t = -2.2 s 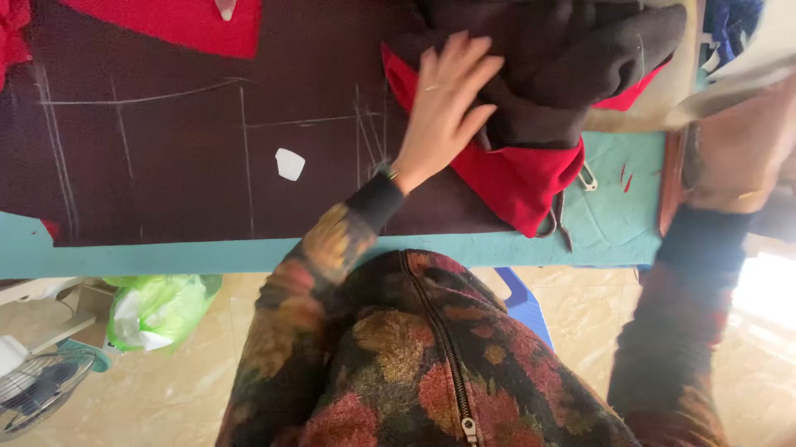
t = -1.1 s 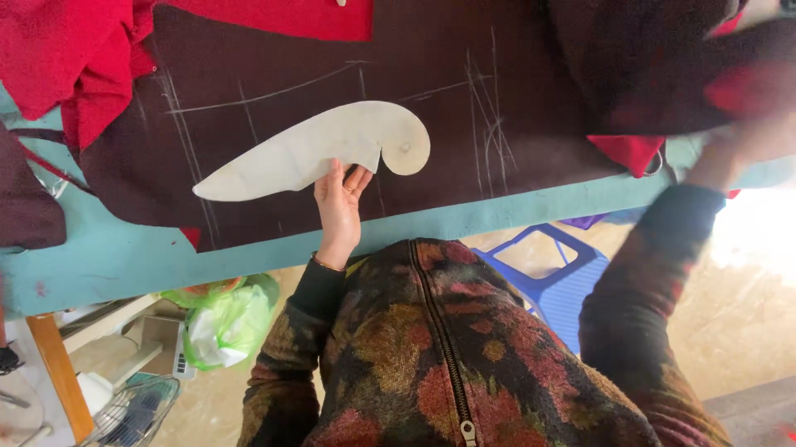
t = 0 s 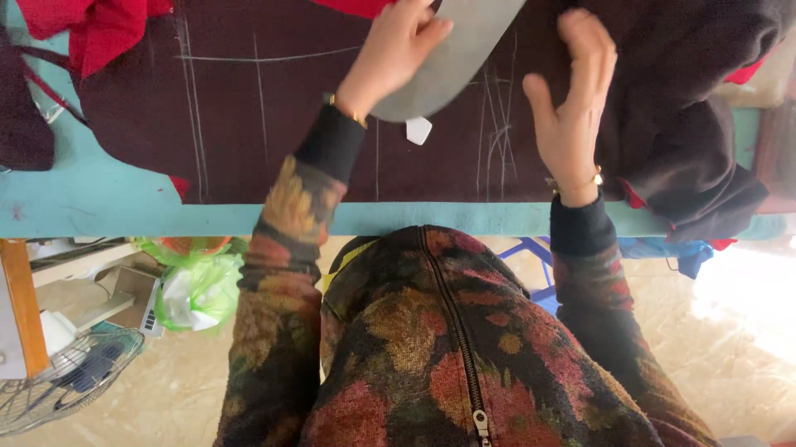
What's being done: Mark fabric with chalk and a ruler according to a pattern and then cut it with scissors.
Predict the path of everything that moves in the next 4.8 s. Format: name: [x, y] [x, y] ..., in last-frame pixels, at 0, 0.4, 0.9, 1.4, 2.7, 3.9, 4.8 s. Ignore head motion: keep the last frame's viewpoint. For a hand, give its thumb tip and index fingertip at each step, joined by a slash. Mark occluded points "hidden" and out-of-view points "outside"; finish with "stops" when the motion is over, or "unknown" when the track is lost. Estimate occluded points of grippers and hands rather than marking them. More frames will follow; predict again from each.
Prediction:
white French curve ruler: [458, 52] [484, 59] [463, 71] [473, 60] [474, 57] [487, 63] [494, 59]
white tailor's chalk: [418, 129] [418, 129] [418, 129] [418, 129] [418, 129] [418, 129] [401, 95]
left hand: [449, 28]/[423, 21] [455, 35]/[468, 23] [396, 110]/[371, 72] [396, 86]/[386, 46] [397, 95]/[394, 67] [416, 74]/[416, 57] [418, 79]/[453, 40]
right hand: [534, 68]/[576, 22] [555, 49]/[551, 54] [549, 56]/[562, 34] [547, 56]/[563, 37] [542, 60]/[554, 45] [534, 69]/[553, 50] [402, 92]/[402, 83]

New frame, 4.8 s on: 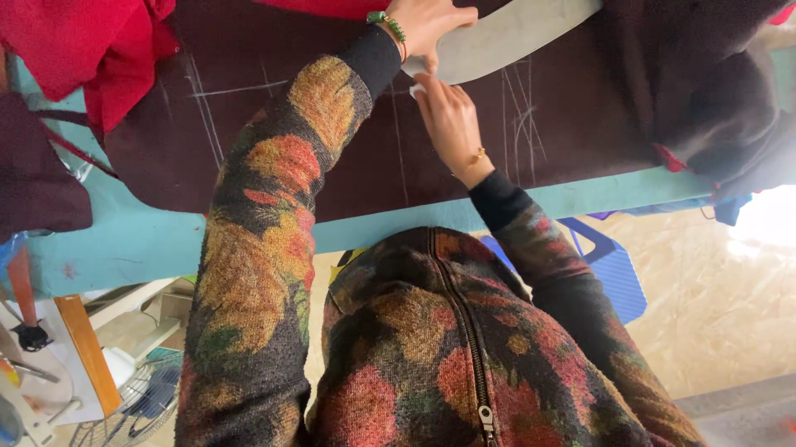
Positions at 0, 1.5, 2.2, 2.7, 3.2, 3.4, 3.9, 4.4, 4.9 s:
white French curve ruler: [507, 37] [497, 35] [469, 38] [455, 2] outside stops
white tailor's chalk: [417, 92] [504, 67] [502, 27] outside [429, 26] [404, 59] [392, 59] [431, 21] [536, 173]
left hand: [428, 70]/[461, 23] [409, 70]/[471, 23] [408, 66]/[458, 6] [404, 73]/[397, 43] [406, 112]/[385, 91] [401, 94]/[377, 68] [397, 97]/[380, 69] [402, 98]/[381, 67] [490, 181]/[498, 134]
right hand: [419, 90]/[417, 81] [510, 66]/[511, 85] [502, 25]/[514, 17] outside [434, 22]/[443, 17] [403, 57]/[397, 46] [391, 56]/[394, 52] [436, 25]/[442, 19] [534, 174]/[542, 161]

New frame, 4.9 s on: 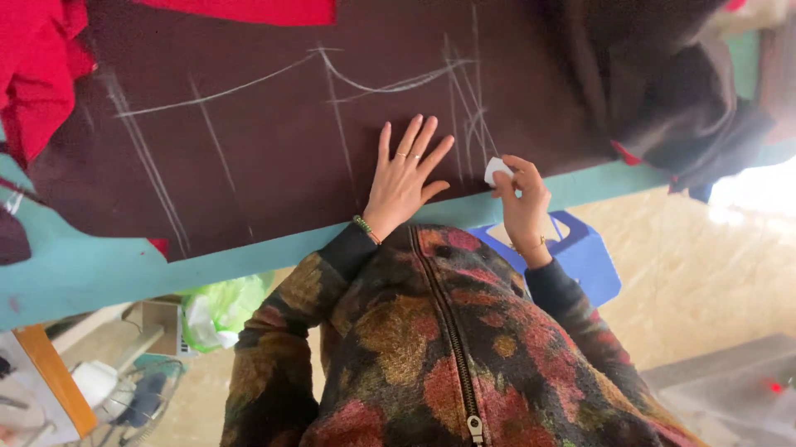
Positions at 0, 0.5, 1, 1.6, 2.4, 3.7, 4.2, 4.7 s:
white tailor's chalk: [498, 171] [485, 184] [453, 182] [383, 154] [514, 140] [713, 52] [672, 35] [575, 1]
left hand: [451, 183]/[454, 135] [446, 213]/[460, 173] [383, 169]/[360, 126] [332, 127]/[305, 82] [384, 137]/[363, 93] [448, 199]/[440, 166] [428, 175]/[399, 147] [437, 159]/[408, 127]
right hand: [495, 173]/[503, 159] [484, 185]/[487, 184] [455, 184]/[456, 182] [385, 151]/[391, 154] [518, 140]/[524, 141] [726, 46]/[719, 56] [685, 30]/[683, 31] outside/[586, 1]

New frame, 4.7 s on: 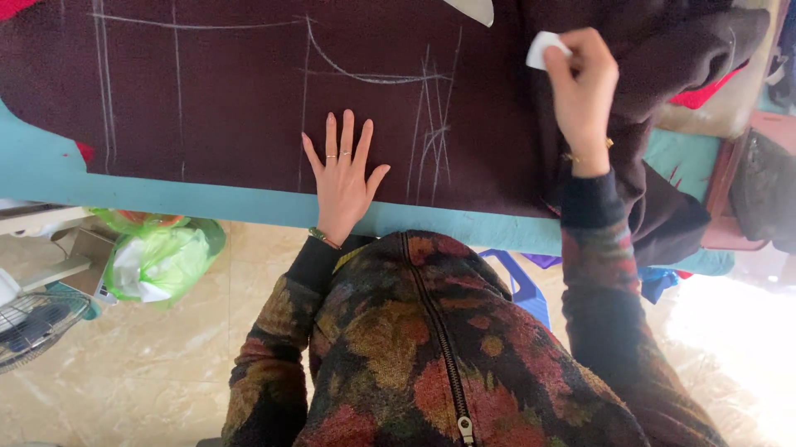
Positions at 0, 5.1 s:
white tailor's chalk: [545, 51] outside
left hand: [391, 161]/[370, 120] [417, 10]/outside
right hand: [553, 48]/[554, 54] outside

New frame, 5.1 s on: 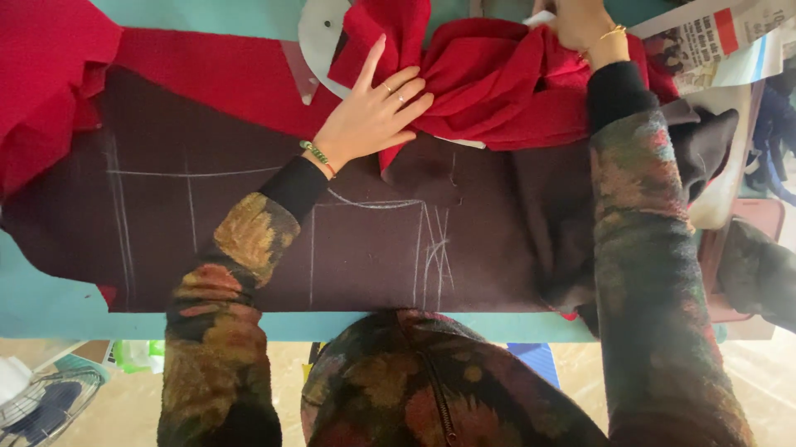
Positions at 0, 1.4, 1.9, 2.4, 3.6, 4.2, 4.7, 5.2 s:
white tailor's chalk: [539, 19] hidden [727, 210] [489, 273] [247, 349] [344, 296] [338, 301] [415, 327]
clear straight ruler with red edge: hidden hidden hidden [410, 221] [136, 256] [271, 237] [256, 242] [407, 280]
cut brown garment piece with red backing: hidden hidden hidden outside outside hidden hidden [234, 167]
crumpled red fabric: [491, 81] [519, 76] [495, 93] [475, 79] stops
newspaper piece: [715, 43] hidden [600, 90] [600, 90] hidden hidden hidden hidden
left hand: [417, 136]/[430, 94] [409, 62]/[433, 45] [477, 201]/[474, 147] [454, 271]/[459, 235] [269, 264]/[263, 262] unknown

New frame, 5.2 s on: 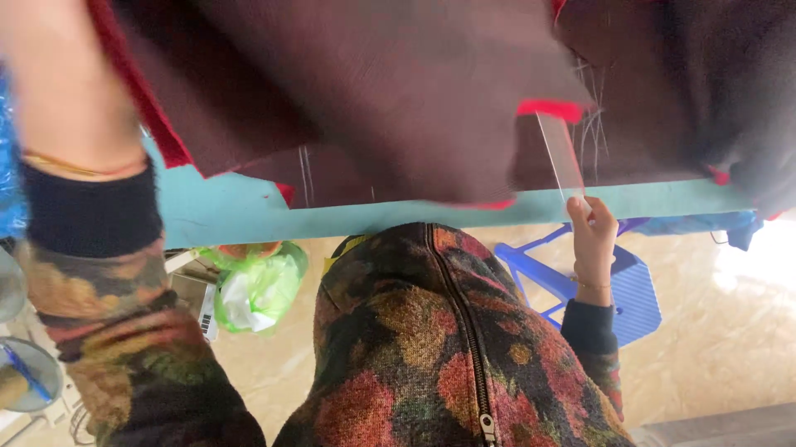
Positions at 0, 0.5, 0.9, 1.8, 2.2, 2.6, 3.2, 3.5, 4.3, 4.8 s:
white tailor's chalk: [577, 205] [575, 215] [560, 189] [500, 5] [542, 110] [540, 133] [543, 130] [544, 129] [541, 165] [534, 156]
clear straight ruler with red edge: [562, 161] [553, 138] [551, 133] [538, 121] [534, 84] [526, 85] [531, 84] [533, 81] [526, 136] [516, 129]
cut brown garment piece with red backing: [348, 93] [316, 131] [333, 136] [306, 57] [353, 106] [364, 118] [366, 124] [364, 124] [349, 115] [343, 122]
left hand: outside [183, 114]/[147, 97] [324, 73]/[322, 65] unknown
right hand: [574, 201]/[571, 203] [577, 207]/[578, 213] [555, 183]/[561, 189] [477, 10]/[493, 16] [531, 106]/[547, 107] [542, 126]/[556, 128] [549, 123]/[555, 131] [551, 121]/[556, 128] [546, 159]/[546, 161] [538, 151]/[539, 155]

